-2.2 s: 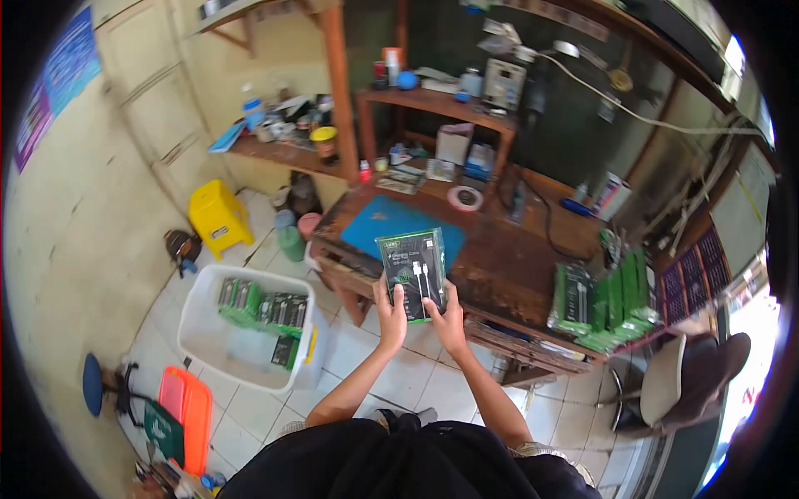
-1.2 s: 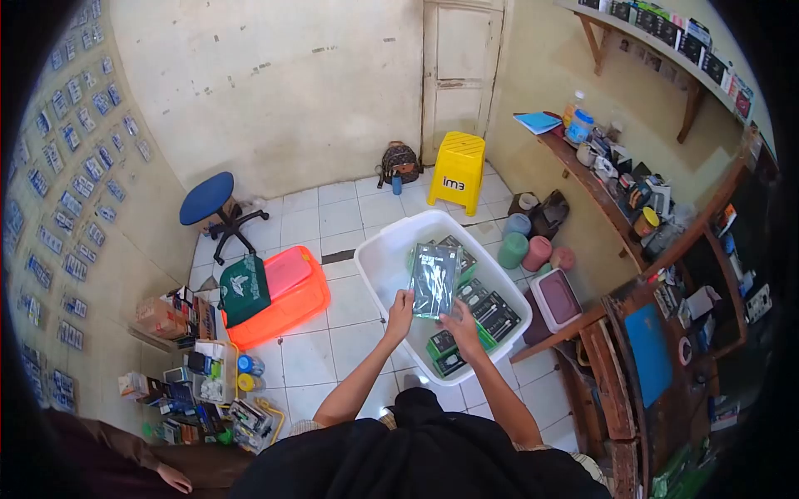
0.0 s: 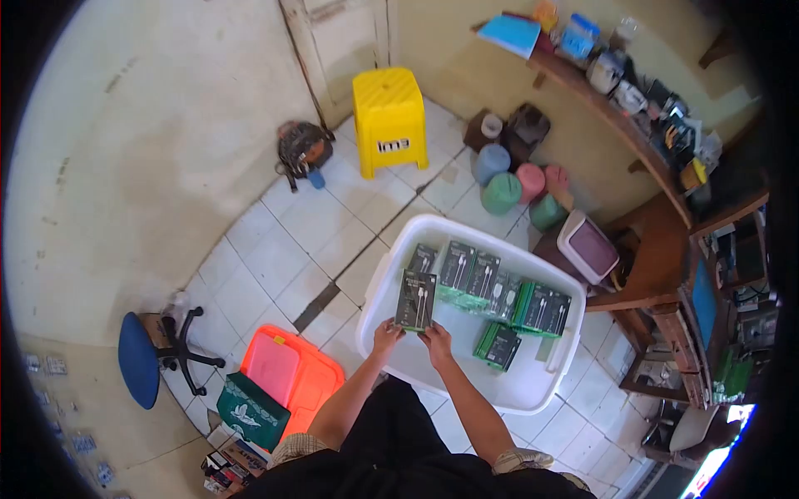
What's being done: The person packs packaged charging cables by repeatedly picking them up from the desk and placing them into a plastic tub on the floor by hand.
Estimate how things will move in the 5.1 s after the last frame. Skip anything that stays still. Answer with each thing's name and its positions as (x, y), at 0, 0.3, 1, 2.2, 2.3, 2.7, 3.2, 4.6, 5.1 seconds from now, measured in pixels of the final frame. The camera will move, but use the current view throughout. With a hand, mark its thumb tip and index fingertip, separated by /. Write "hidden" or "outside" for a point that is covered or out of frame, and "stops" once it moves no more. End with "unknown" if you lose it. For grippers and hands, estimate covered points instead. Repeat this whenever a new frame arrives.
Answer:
black and green cable pack: (416, 301) (413, 285) (421, 257) stops
left hand: (399, 324)/(395, 317) (397, 302)/(395, 298) (406, 284)/(395, 281) (421, 407)/(415, 391) (441, 414)/(437, 400) (482, 420)/(479, 412) (596, 407)/(597, 400) (734, 366)/(735, 354) (724, 368)/(721, 360)
right hand: (427, 328)/(428, 320) (418, 307)/(421, 304) (426, 296)/(427, 295) outside outside (541, 490)/(538, 488) (583, 475)/(579, 476) (737, 378)/(743, 374) (729, 376)/(734, 366)

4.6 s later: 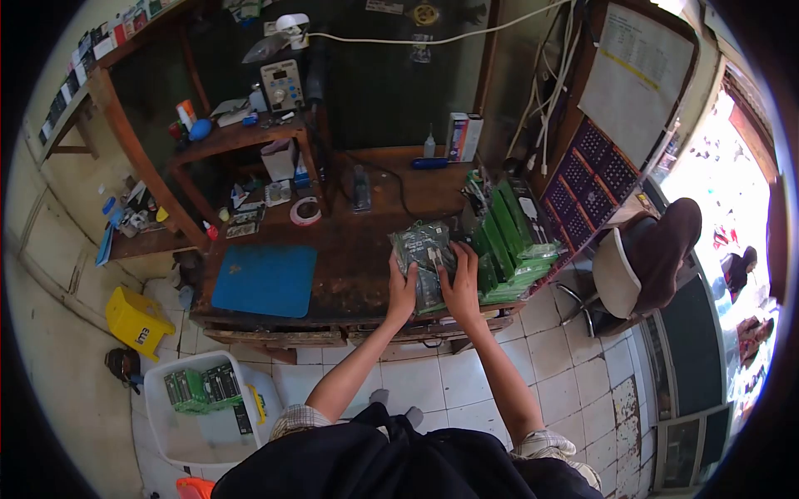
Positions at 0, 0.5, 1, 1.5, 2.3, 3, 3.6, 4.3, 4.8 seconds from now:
black and green cable pack: (424, 263) (320, 321) (211, 424) (153, 450) (115, 422) (151, 412) (176, 398) (173, 390) (173, 390)
left hand: (413, 264)/(399, 249) (299, 326)/(304, 315) (196, 438)/(205, 426) (149, 464)/(159, 467) (111, 432)/(120, 435) (153, 428)/(156, 426) (178, 414)/(177, 413) (147, 412)/(152, 414) (153, 454)/(152, 448)
right hand: (446, 267)/(456, 244) (333, 321)/(338, 296) (209, 426)/(208, 408) (153, 449)/(151, 436) (117, 430)/(122, 423) (154, 420)/(161, 419) (185, 412)/(189, 412) (183, 418)/(187, 419) (249, 498)/(258, 498)

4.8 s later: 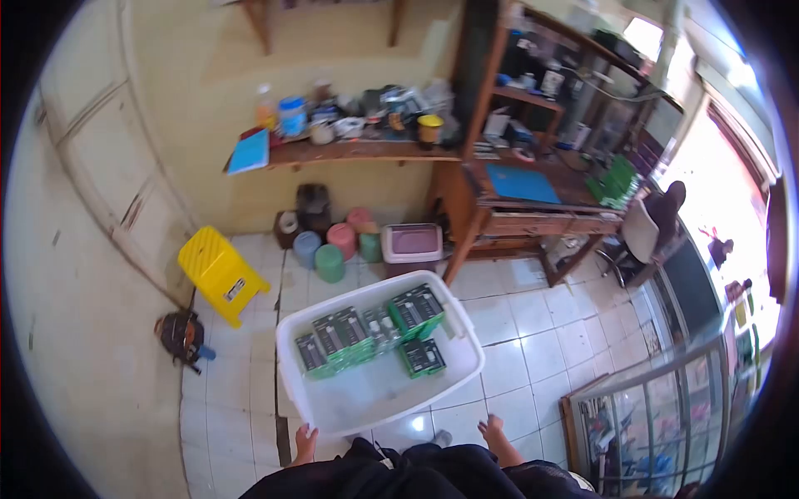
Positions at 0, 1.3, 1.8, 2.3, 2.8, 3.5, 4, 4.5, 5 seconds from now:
black and green cable pack: (599, 187) (599, 187) (599, 187) (599, 187) (602, 188) (599, 204) (579, 263) (523, 341) (420, 381)
left hand: (318, 431)/(307, 424) (514, 349)/(504, 349) (561, 283)/(555, 281) (604, 195)/(600, 192) (608, 197)/(599, 188) (608, 205)/(595, 198) (589, 266)/(574, 271) (538, 351)/(515, 364) (441, 397)/(408, 403)
right hand: (489, 414)/(490, 414) (590, 382)/(586, 386) (611, 294)/(607, 297) (613, 204)/(607, 206) (606, 202)/(602, 205) (607, 218)/(600, 217) (587, 259)/(572, 251) (531, 329)/(517, 327) (440, 370)/(426, 362)

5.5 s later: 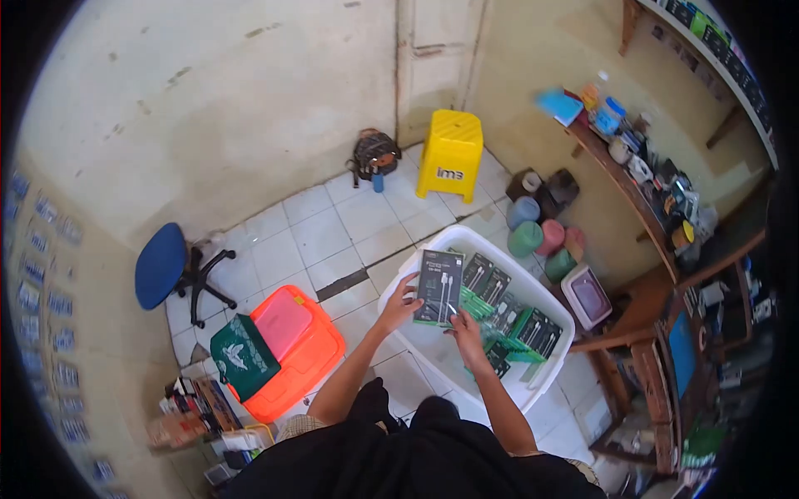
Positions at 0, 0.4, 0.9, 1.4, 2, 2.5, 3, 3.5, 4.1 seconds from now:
black and green cable pack: (438, 288) (441, 269) (447, 265) stops
left hand: (422, 302)/(415, 275) (425, 278)/(420, 264) (430, 273)/(429, 268) (437, 274)/(428, 266) (366, 319)/(365, 300) (401, 394)/(401, 388) (498, 447)/(498, 442) (542, 422)/(545, 417) (694, 437)/(696, 431)
right hand: (454, 316)/(455, 308) (448, 290)/(447, 290) (444, 281)/(443, 282) (444, 282)/(442, 290) (463, 413)/(468, 414) outside outside outside (692, 445)/(697, 442)

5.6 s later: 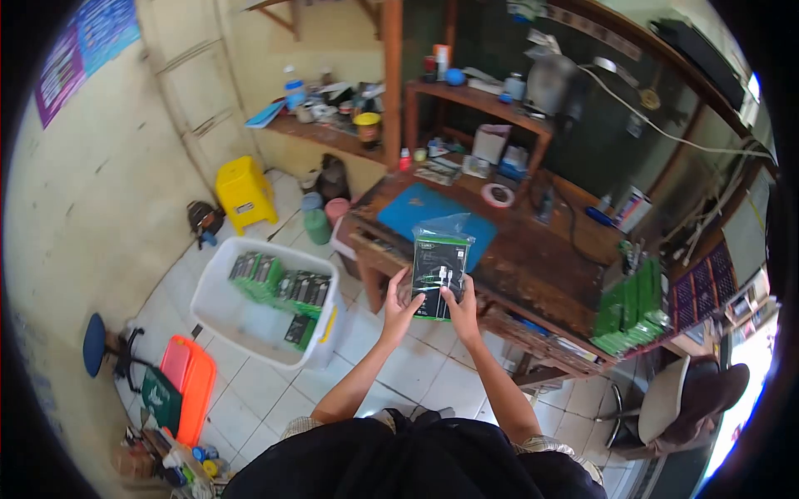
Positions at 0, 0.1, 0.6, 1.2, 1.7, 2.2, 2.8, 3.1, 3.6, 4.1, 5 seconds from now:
black and green cable pack: (438, 274) (393, 286) (243, 315) (180, 296) (160, 288) (195, 262) (232, 264) (239, 267) stops
left hand: (423, 296)/(406, 271) (372, 295)/(352, 269) (222, 309)/(206, 291) (168, 298)/(162, 294) (150, 295)/(149, 292) (184, 269)/(186, 271) (221, 275)/(223, 276) (230, 279)/(231, 280) (215, 279)/(216, 272) (178, 312)/(180, 306) (240, 359)/(244, 356)
right hand: (442, 289)/(454, 275) (401, 300)/(413, 283) (253, 322)/(257, 303) (183, 296)/(186, 283) (159, 285)/(167, 281) (196, 268)/(208, 261) (228, 276)/(231, 271) (231, 281)/(234, 270) (220, 289)/(224, 279) (228, 381)/(233, 385) (289, 453)/(292, 457)

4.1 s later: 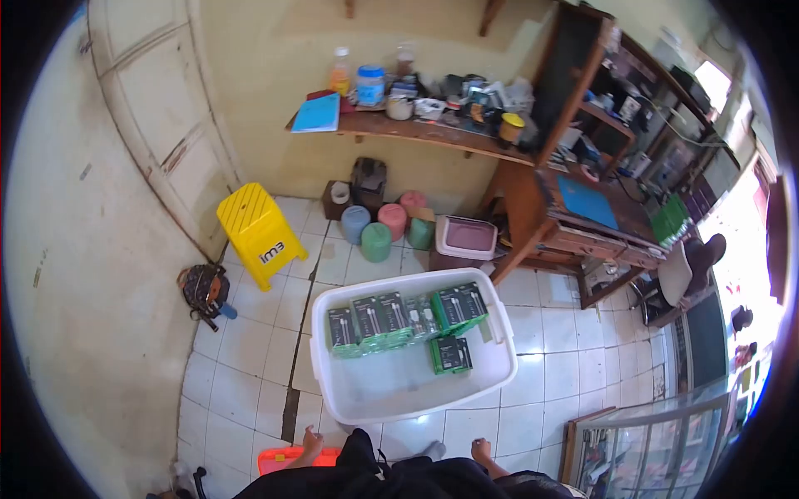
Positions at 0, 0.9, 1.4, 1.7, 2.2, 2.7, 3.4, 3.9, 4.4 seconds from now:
white charger pack: (682, 210) (682, 210) (682, 210) (682, 210) (682, 210) (684, 208) (683, 221) (661, 252) (577, 328)
left hand: (320, 434)/(310, 424) (448, 416)/(442, 411) (559, 351)/(556, 345) (623, 306)/(622, 303) (682, 209)/(678, 200) (681, 200)/(678, 191) (685, 218)/(677, 202) (669, 251)/(660, 234) (591, 334)/(569, 328)
right hand: (470, 442)/(472, 441) (547, 441)/(545, 444) (596, 394)/(593, 398) (636, 335)/(633, 337) (691, 224)/(691, 227) (689, 216)/(690, 216) (685, 240)/(688, 233) (666, 277)/(667, 261) (596, 337)/(589, 309)

